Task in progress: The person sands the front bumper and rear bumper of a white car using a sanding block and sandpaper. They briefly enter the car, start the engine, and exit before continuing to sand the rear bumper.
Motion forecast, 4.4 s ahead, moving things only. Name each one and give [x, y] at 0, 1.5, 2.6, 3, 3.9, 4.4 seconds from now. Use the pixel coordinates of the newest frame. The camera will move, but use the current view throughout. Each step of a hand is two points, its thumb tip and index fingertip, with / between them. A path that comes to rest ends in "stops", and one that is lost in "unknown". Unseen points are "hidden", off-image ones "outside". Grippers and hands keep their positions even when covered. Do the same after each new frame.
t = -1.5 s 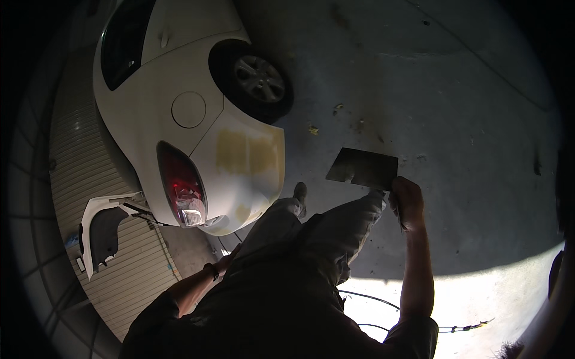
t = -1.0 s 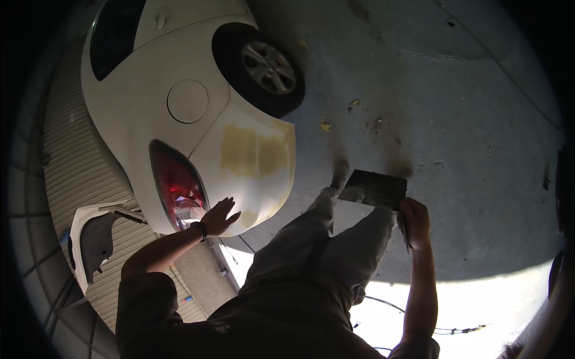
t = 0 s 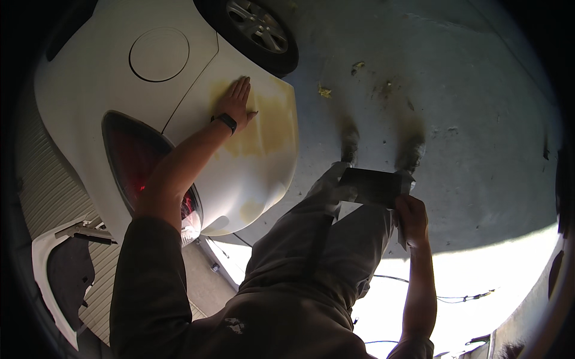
large dark metal putty plate: [370, 188] [340, 210] [192, 281] [175, 265] [143, 239] [165, 248]
small dark putty spreader: [401, 230] [426, 232] [212, 310] [208, 318] [208, 300] [222, 265]
left hand: [257, 118]/[251, 90] [311, 228]/[317, 220] [182, 278]/[193, 269] [174, 276]/[178, 254] [145, 263]/[142, 234] [156, 268]/[161, 234]
right hand: [396, 199]/[396, 210] [406, 188]/[401, 194] [225, 315]/[209, 316] [221, 326]/[202, 320] [232, 326]/[201, 323] [248, 305]/[210, 299]

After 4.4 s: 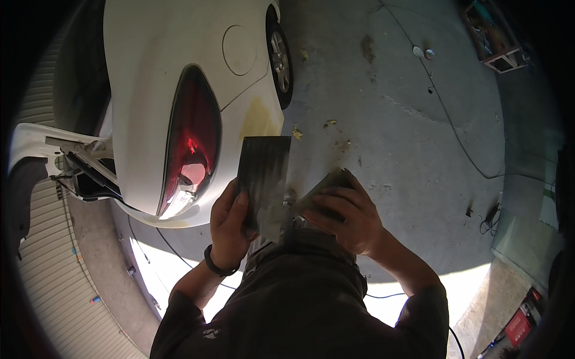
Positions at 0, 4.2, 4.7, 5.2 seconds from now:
small dark putty spreader: [323, 193] [246, 114] [236, 160] [271, 140]
right hand: [317, 226]/[306, 215] [252, 123]/[248, 112] [239, 172]/[235, 159] [274, 148]/[273, 140]

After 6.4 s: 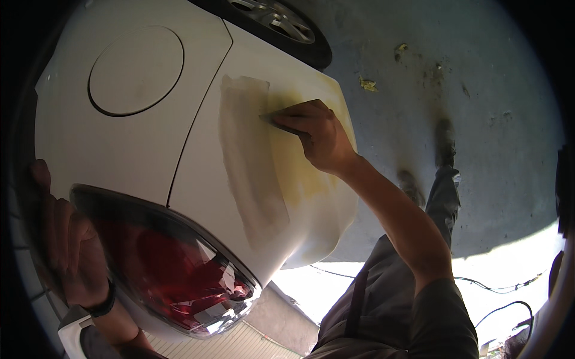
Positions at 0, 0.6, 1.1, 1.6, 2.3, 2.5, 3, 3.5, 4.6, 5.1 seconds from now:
large dark metal putty plate: hidden hidden [99, 158] [66, 153] [61, 162] [63, 169] hidden hidden [71, 145] [59, 168]
small dark putty spreader: [280, 121] [303, 207] [290, 174] [232, 208] [247, 85] [239, 120] [263, 209] [300, 202] [254, 133] [277, 206]
left hand: [34, 210]/[48, 157] [20, 212]/[28, 158] [97, 209]/[68, 162] [71, 192]/[51, 158] [79, 218]/[45, 184] [78, 218]/[44, 181] unknown
right hand: [301, 128]/[278, 119] [310, 224]/[293, 218] [314, 191]/[289, 181] [238, 247]/[208, 241] [262, 93]/[246, 86] [257, 123]/[236, 115] [283, 221]/[255, 216] [320, 206]/[304, 198] [276, 139]/[253, 128] [296, 219]/[270, 210]

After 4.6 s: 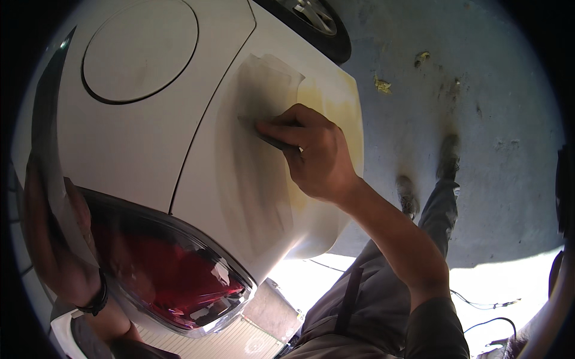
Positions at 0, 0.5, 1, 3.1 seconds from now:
large dark metal putty plate: [52, 144] [39, 178] hidden hidden
small dark putty spreader: [264, 133] [281, 214] [288, 251] [319, 203]
left hand: [67, 207]/[45, 175] [34, 206]/[36, 155] [26, 183]/[45, 127] unknown
right hand: [289, 142]/[264, 128] [299, 228]/[274, 220] [305, 248]/[287, 245] [313, 226]/[305, 212]

